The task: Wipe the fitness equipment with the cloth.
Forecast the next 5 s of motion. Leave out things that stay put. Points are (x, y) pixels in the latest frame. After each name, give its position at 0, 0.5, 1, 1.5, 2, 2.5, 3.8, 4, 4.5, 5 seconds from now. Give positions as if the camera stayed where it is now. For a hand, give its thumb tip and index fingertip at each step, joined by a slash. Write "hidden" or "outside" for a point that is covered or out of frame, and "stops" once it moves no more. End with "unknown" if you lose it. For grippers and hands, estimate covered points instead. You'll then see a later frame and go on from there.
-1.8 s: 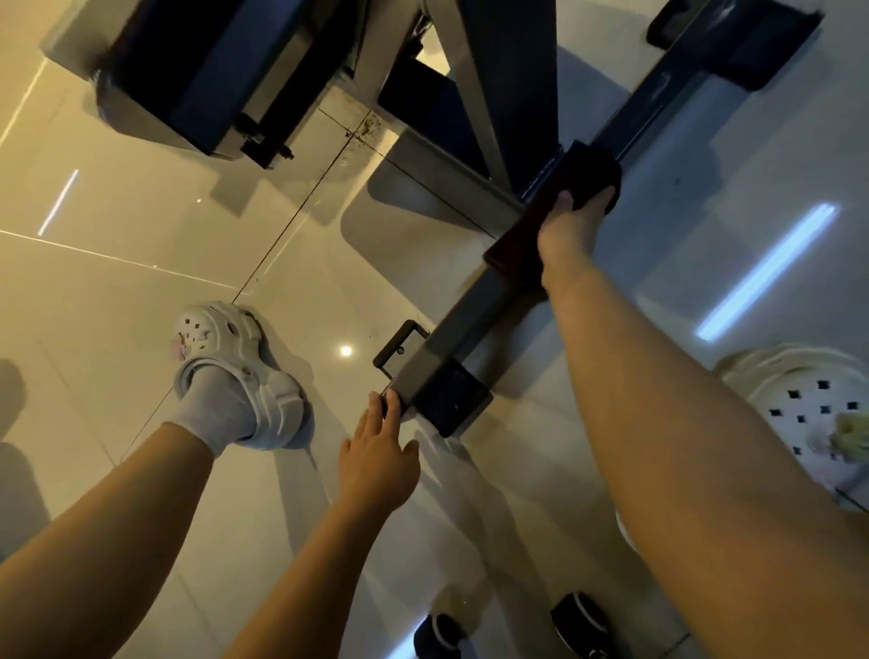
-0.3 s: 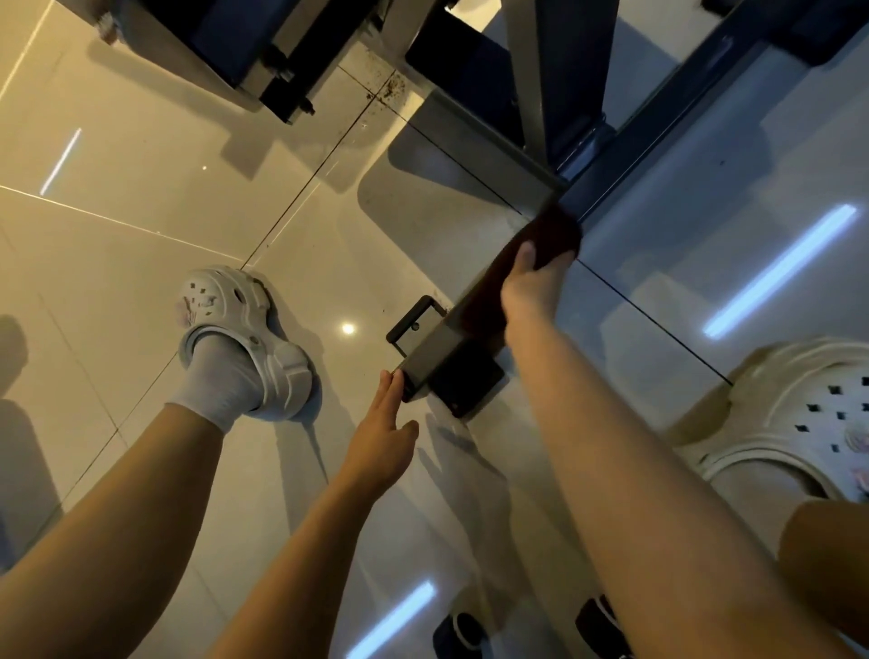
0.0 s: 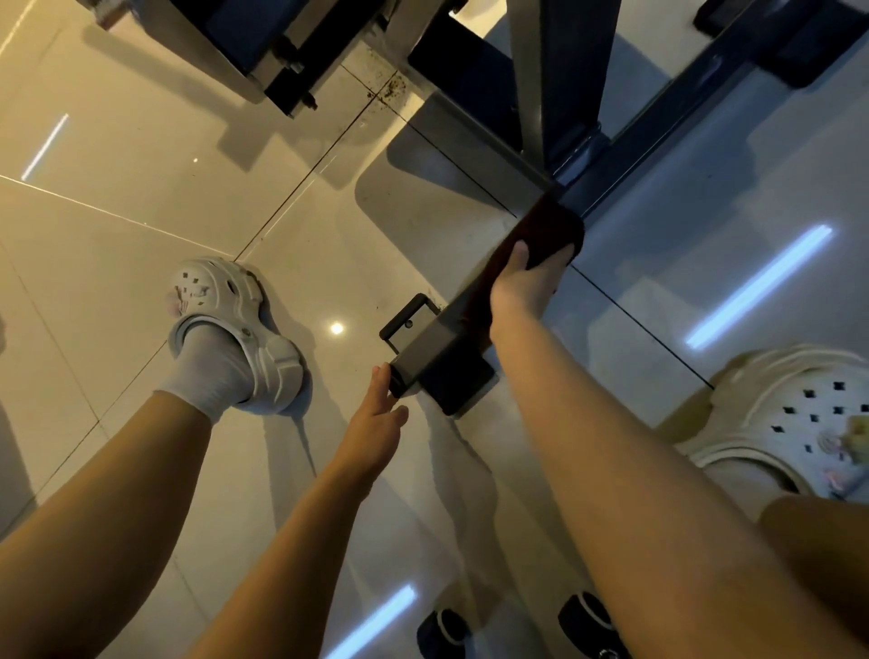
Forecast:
dark red cloth: (523, 265) (447, 331) (510, 266) (499, 278) (429, 330) (505, 260) (470, 268) (428, 329) (476, 286) (528, 244)
left hand: (404, 411)/(390, 359) (359, 362)/(365, 355) (394, 381)/(391, 366) (369, 361)/(380, 349) (381, 366)/(394, 362) (340, 354)/(368, 356) (349, 359)/(385, 367) (342, 356)/(387, 365) (345, 350)/(375, 357) (360, 366)/(378, 369)
right hand: (518, 246)/(564, 248) (454, 325)/(484, 322) (498, 260)/(549, 263) (501, 259)/(557, 247) (415, 348)/(440, 299) (476, 265)/(499, 245) (411, 287)/(455, 311) (377, 349)/(408, 347) (413, 322)/(443, 320) (490, 264)/(504, 248)

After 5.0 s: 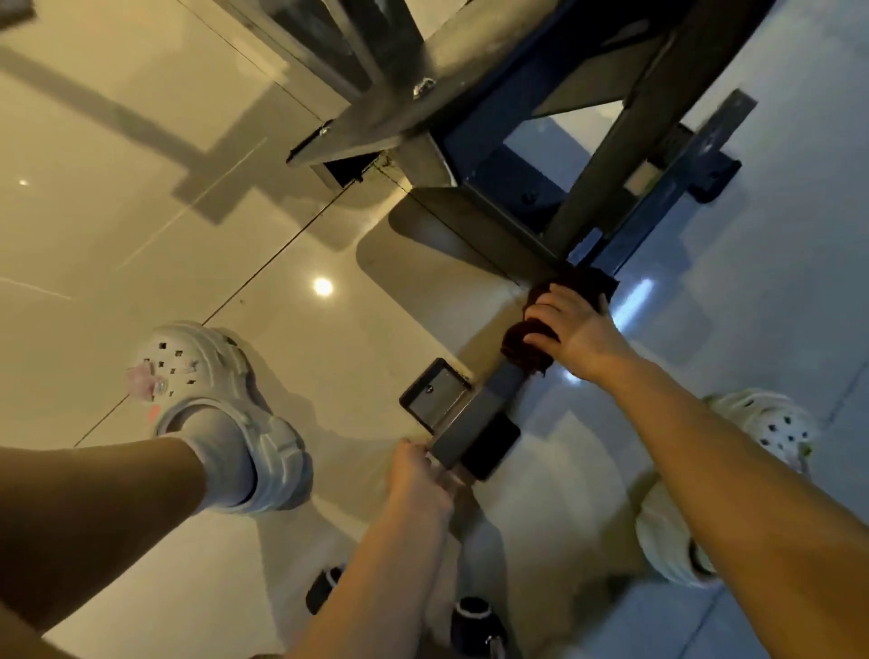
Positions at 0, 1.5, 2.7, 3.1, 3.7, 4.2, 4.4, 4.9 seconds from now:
dark red cloth: (557, 315) (706, 578) hidden (625, 188) (699, 98) outside outside outside
left hand: (417, 443)/(435, 444) (745, 507)/(832, 518) unknown
right hand: (526, 333)/(527, 317) (728, 407)/(750, 413) unknown

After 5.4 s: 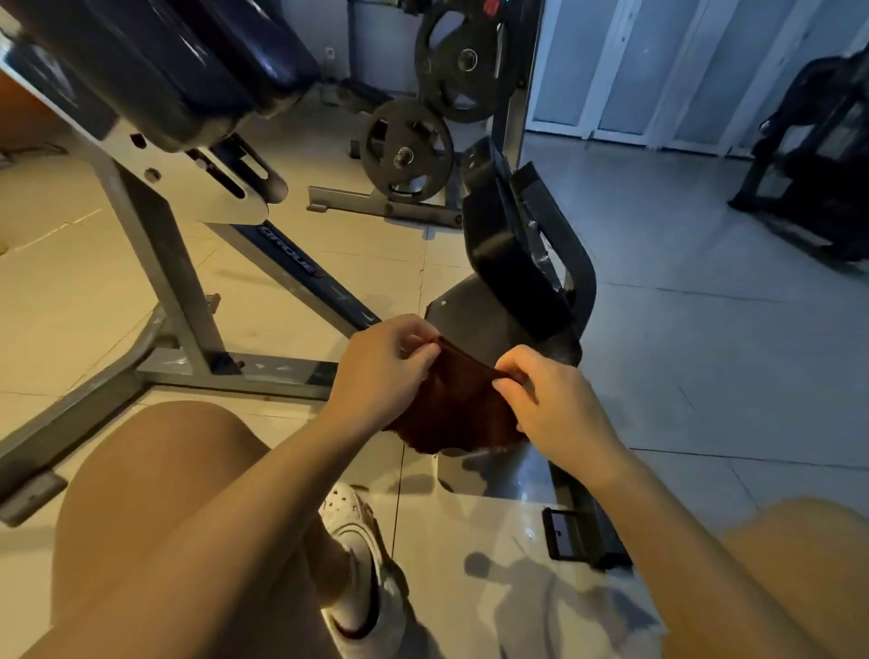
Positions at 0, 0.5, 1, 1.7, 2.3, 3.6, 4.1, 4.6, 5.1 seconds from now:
dark red cloth: (456, 402) (442, 388) (384, 388) (467, 339) (500, 329) (410, 378) (397, 384) (374, 361) (325, 334)
left hand: (436, 337)/(444, 335) (447, 339)/(451, 337) (385, 336)/(389, 335) (432, 328)/(432, 306) (441, 428)/(437, 409) (398, 350)/(402, 366) (386, 355)/(392, 352) (354, 341)/(368, 326) (361, 297)/(371, 283)
right hand: (496, 375)/(491, 372) (449, 370)/(443, 372) (427, 375)/(416, 381) (476, 336)/(499, 309) (466, 349)/(484, 319) (417, 349)/(413, 346) (409, 360)/(393, 359) (392, 340)/(372, 335) (351, 306)/(352, 285)

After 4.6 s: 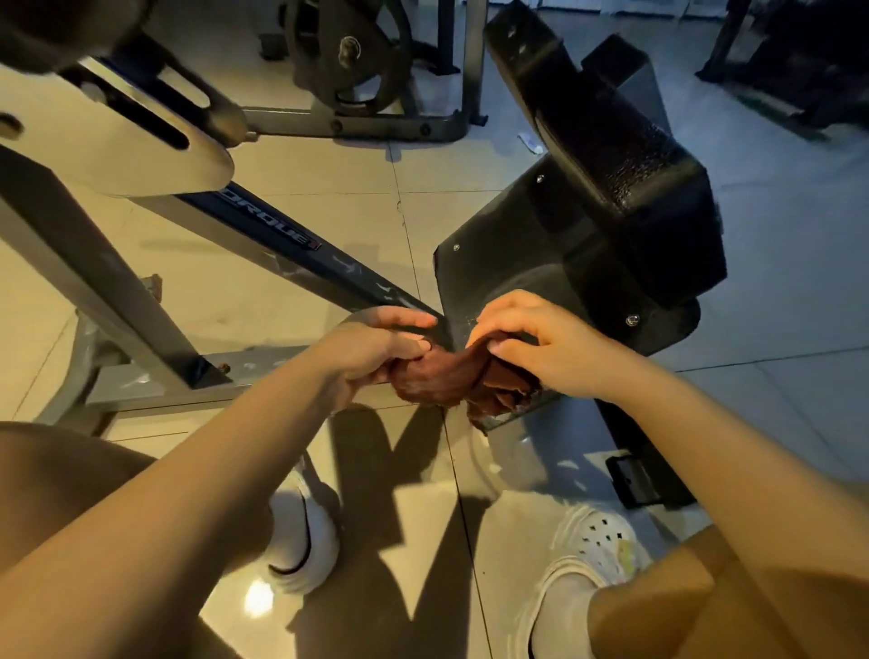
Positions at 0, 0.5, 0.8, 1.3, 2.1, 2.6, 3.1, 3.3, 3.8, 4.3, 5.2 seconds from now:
dark red cloth: (464, 378) (413, 369) (470, 370) (471, 395) (459, 413) (421, 391) (405, 399) (425, 378) (482, 319) (522, 329) (575, 230)
left hand: (423, 350)/(437, 325) (455, 301)/(474, 277) (453, 305)/(445, 287) (465, 375)/(437, 367) (462, 398)/(470, 396) (421, 381)/(406, 376) (398, 359)/(386, 353) (390, 366)/(386, 357) (459, 296)/(472, 278) (550, 384)/(557, 371) (512, 400)/(488, 378)
right hand: (486, 344)/(462, 345) (437, 316)/(436, 282) (461, 308)/(456, 303) (493, 312)/(481, 309) (510, 344)/(504, 333) (489, 338)/(488, 340) (467, 366)/(468, 357) (467, 341)/(476, 333) (526, 277)/(510, 277) (558, 350)/(558, 329) (560, 258)/(583, 218)

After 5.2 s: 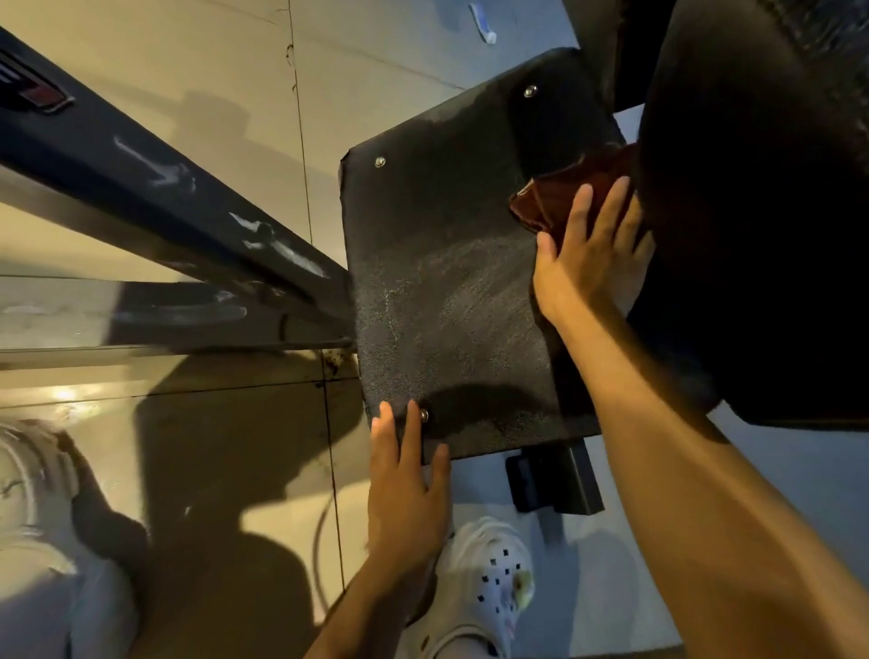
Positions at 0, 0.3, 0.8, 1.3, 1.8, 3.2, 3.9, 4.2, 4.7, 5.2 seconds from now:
dark red cloth: (577, 201) (403, 309) (545, 263) (389, 378) (399, 258) (601, 314) (494, 402) (518, 368) (503, 397) (520, 319)
left hand: (439, 438)/(406, 394) (435, 437)/(407, 394) (430, 452)/(409, 407) (411, 463)/(402, 423) (391, 491)/(393, 442) (413, 477)/(393, 430) (411, 499)/(389, 431) (409, 515)/(389, 443) (408, 509)/(391, 440) (406, 504)/(392, 438)
right hand: (545, 237)/(593, 184) (373, 344)/(379, 292) (514, 303)/(549, 249) (381, 412)/(382, 388) (365, 292)/(378, 243) (575, 342)/(629, 287) (486, 437)/(513, 386) (507, 356)/(528, 305) (487, 433)/(486, 394) (530, 343)/(523, 311)

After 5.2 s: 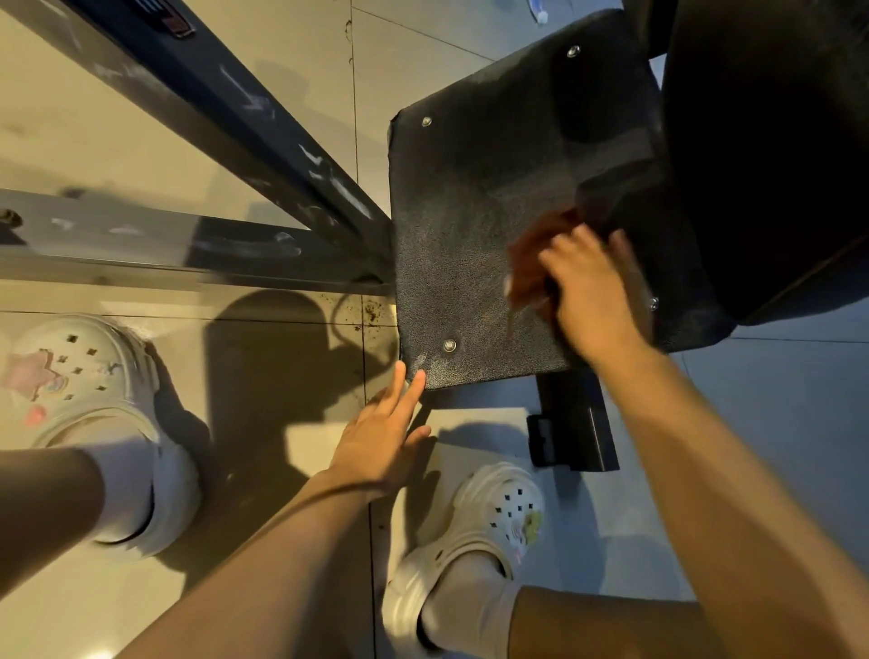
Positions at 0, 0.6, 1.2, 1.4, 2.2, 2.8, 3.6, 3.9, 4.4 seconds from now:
dark red cloth: (546, 261) (421, 349) (392, 285) (401, 342) (494, 289) (566, 298) (617, 236) (444, 243) (542, 144)
left hand: (431, 422)/(422, 364) (417, 432)/(415, 385) (363, 406)/(363, 372) (349, 397)/(353, 366) (412, 426)/(412, 366) (469, 396)/(440, 347) (452, 389)/(437, 345) (453, 390)/(447, 350) (437, 398)/(447, 346)
right hand: (554, 282)/(549, 255) (432, 384)/(424, 374) (393, 301)/(384, 283) (403, 371)/(390, 352) (488, 321)/(484, 275) (602, 340)/(584, 309) (610, 270)/(631, 228) (434, 263)/(427, 230) (548, 172)/(557, 131)

